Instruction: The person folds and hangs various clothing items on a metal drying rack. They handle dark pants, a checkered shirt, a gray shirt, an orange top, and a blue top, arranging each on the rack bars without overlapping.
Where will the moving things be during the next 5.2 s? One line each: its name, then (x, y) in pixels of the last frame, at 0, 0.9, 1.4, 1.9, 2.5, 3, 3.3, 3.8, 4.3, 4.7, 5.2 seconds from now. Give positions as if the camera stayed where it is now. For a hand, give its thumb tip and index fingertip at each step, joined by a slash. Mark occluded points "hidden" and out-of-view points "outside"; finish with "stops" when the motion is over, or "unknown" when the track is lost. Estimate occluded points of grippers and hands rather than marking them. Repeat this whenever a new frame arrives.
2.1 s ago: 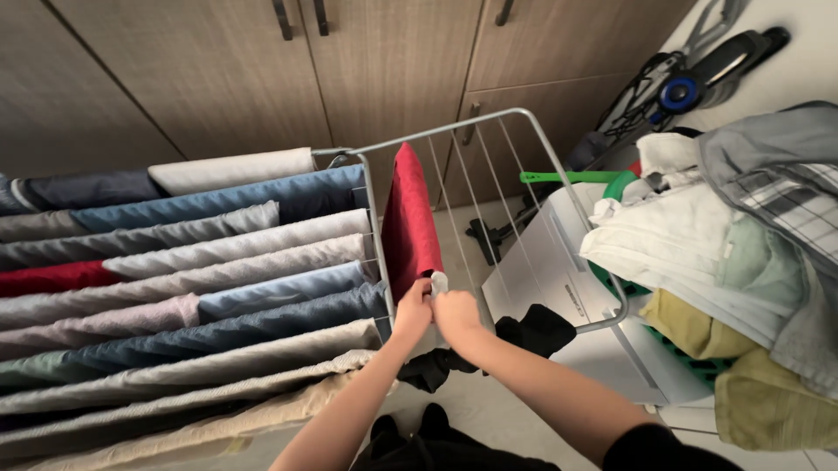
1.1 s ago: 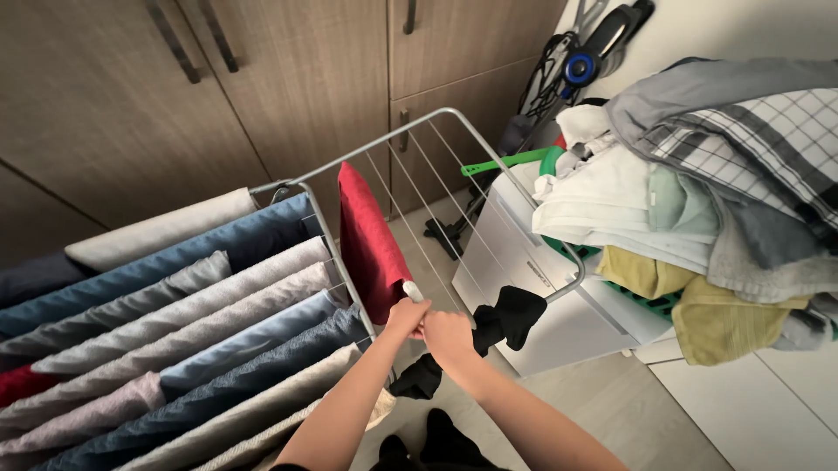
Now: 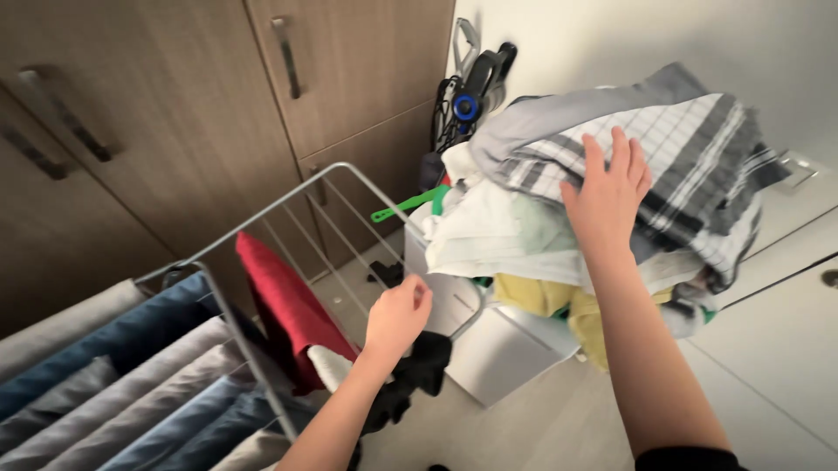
white and gray checkered towel: (655, 170) (428, 270) (122, 378) outside outside outside outside outside outside outside outside
left hand: (428, 295)/(425, 300) (355, 175)/(343, 185) (44, 300)/(26, 296) (38, 445)/outside outside outside outside unknown
right hand: (567, 189)/(588, 143) (490, 217)/(472, 223) (212, 401)/(195, 274) (110, 400)/(61, 412) (167, 327)/(129, 321) (245, 156)/(250, 148) (286, 117)/(271, 110) (148, 181)/(158, 178) outside outside outside

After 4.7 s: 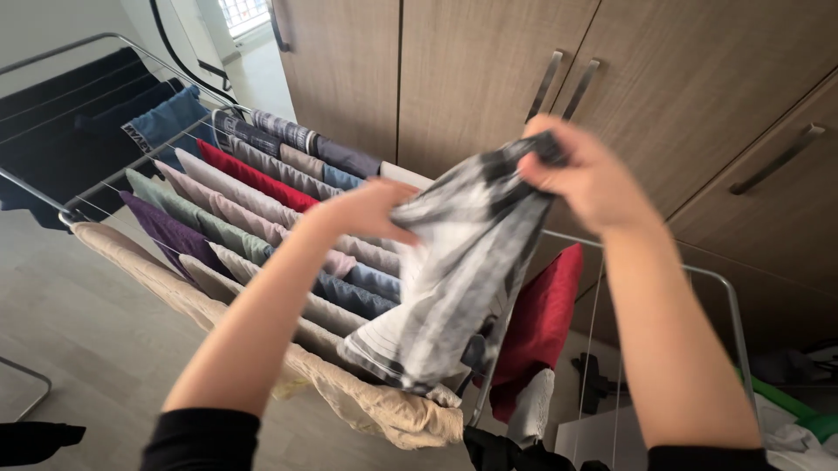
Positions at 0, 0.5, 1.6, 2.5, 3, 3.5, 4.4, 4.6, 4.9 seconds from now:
white and gray checkered towel: (452, 268) (421, 186) (443, 232) (453, 243) (424, 232) (446, 229) (453, 315) (465, 330) (496, 327)
left hand: (419, 243)/(417, 210) (320, 122)/(334, 100) (416, 282)/(395, 259) (325, 224)/(307, 187) (299, 153)/(288, 152) (296, 162)/(301, 153) (472, 206)/(467, 222) (485, 223)/(485, 210) (463, 283)/(474, 255)
right hand: (515, 165)/(528, 163) (569, 135)/(555, 135) (463, 139)/(461, 130) (617, 180)/(616, 182) (609, 199)/(608, 199) (631, 198)/(627, 197) (469, 226)/(472, 222) (474, 261)/(485, 238) (546, 257)/(567, 248)

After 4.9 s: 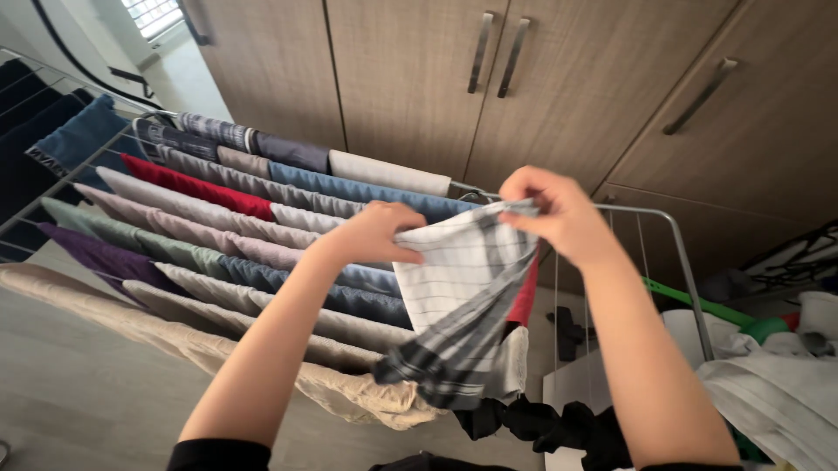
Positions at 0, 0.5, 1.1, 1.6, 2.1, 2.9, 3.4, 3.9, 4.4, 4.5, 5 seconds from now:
white and gray checkered towel: (461, 298) (526, 284) (462, 272) (457, 244) (430, 311) (432, 303) (430, 310) (440, 299) (555, 207) (581, 178) (571, 182)
left hand: (423, 261)/(430, 232) (492, 294)/(493, 269) (422, 251)/(408, 234) (406, 186)/(397, 148) (408, 325)/(406, 318) (355, 367)/(368, 358) (400, 302)/(384, 304) (427, 263)/(423, 263) (541, 222)/(551, 206) (567, 179)/(567, 176) (506, 178)/(512, 194)
right hand: (497, 222)/(515, 210) (519, 242)/(540, 233) (542, 238)/(555, 228) (556, 186)/(571, 181) (467, 285)/(472, 263) (466, 371)/(444, 365) (454, 320)/(481, 310) (463, 312)/(481, 309) (561, 253)/(579, 231) (594, 254)/(621, 231) (502, 279)/(519, 261)

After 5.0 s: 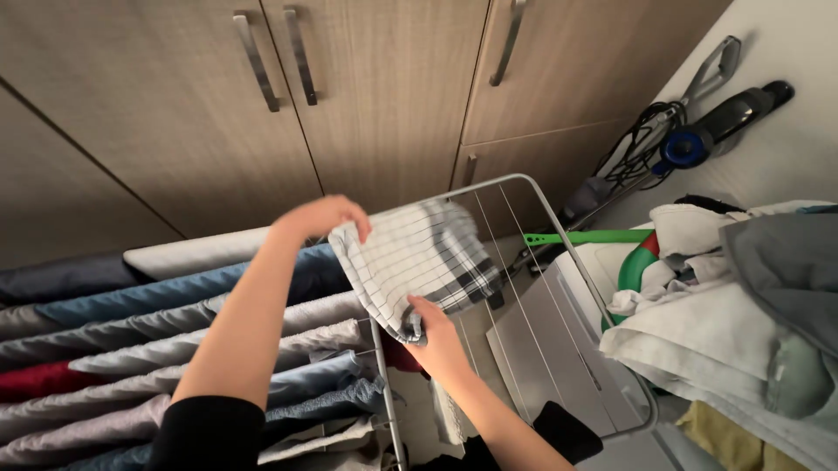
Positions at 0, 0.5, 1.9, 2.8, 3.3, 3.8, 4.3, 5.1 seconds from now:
white and gray checkered towel: (412, 262) (410, 246) (445, 208) (433, 236) (436, 260) stops
plain gray towel: (788, 268) (788, 268) (788, 268) (788, 268) (788, 268) (830, 282) (730, 351) (617, 430)
left hand: (354, 224)/(368, 242) (391, 219)/(399, 221) (450, 210)/(438, 188) (452, 225)/(438, 228) (462, 240)/(440, 233) (491, 281)/(467, 285) (639, 369)/(644, 300) (617, 301)/(630, 288)
right hand: (400, 339)/(409, 311) (409, 284)/(426, 283) (441, 267)/(458, 254) (452, 295)/(452, 277) (460, 313)/(464, 286) (799, 357)/outside unknown

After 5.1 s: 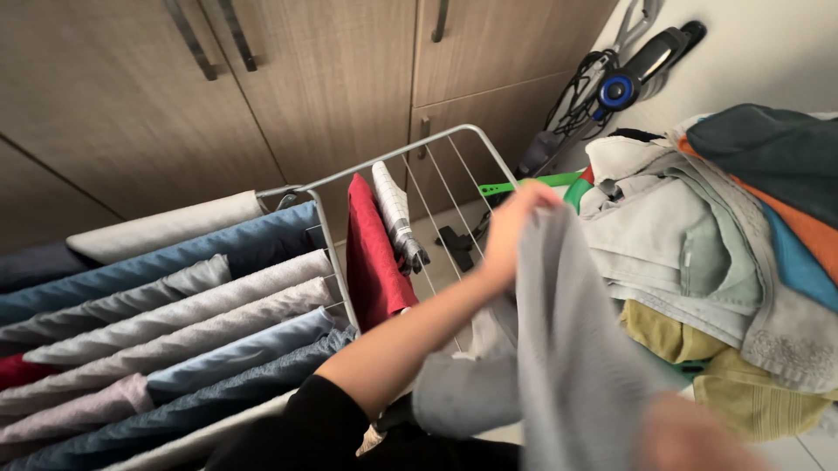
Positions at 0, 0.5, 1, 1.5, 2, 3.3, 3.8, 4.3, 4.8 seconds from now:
plain gray towel: (570, 347) (580, 214) (419, 236) (356, 299) (364, 299) (300, 303) (306, 283) (326, 285) (318, 287)
left hand: (552, 217)/(561, 203) (299, 229)/(303, 204) (2, 277)/(14, 280) (324, 227)/(323, 230) (348, 257)/(344, 232) (193, 327)/(131, 350) (142, 239)/(108, 236) (241, 342)/(254, 333) (253, 374)/(255, 347)

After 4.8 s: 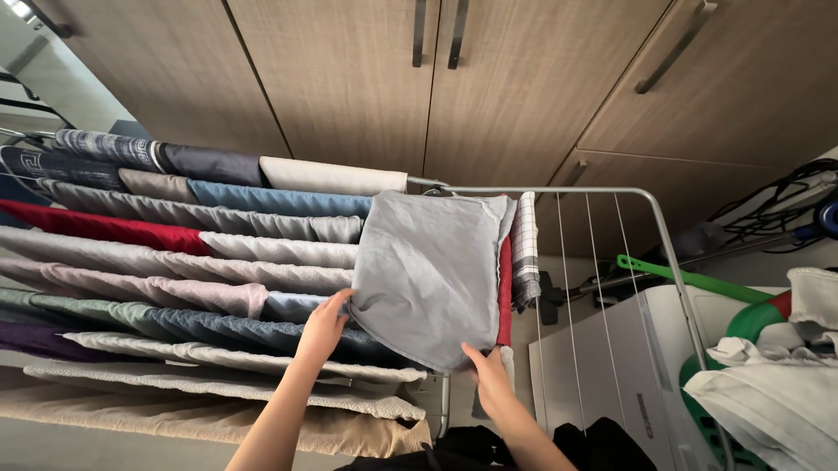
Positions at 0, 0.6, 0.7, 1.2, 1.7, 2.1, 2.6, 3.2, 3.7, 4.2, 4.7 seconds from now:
plain gray towel: (429, 275) (425, 274) (424, 276) (424, 279) (418, 274) (412, 295) (406, 307) (403, 291) (402, 286) (401, 290) (469, 302)
left hand: (342, 320)/(354, 299) (341, 290)/(339, 302) (340, 292)/(340, 302) (339, 297)/(361, 293) (320, 296)/(312, 293) (310, 347)/(307, 342) (282, 364)/(300, 364) (337, 246)/(332, 243) (352, 275)/(338, 275) (341, 290)/(322, 295) (419, 313)/(406, 281)
right hand: (465, 344)/(487, 339) (466, 334)/(466, 332) (463, 334)/(465, 322) (451, 306)/(465, 310) (481, 295)/(480, 299) (451, 373)/(458, 382) (494, 382)/(477, 379) (477, 284)/(485, 292) (456, 282)/(469, 298) (461, 287)/(483, 286) (542, 293)/(533, 285)

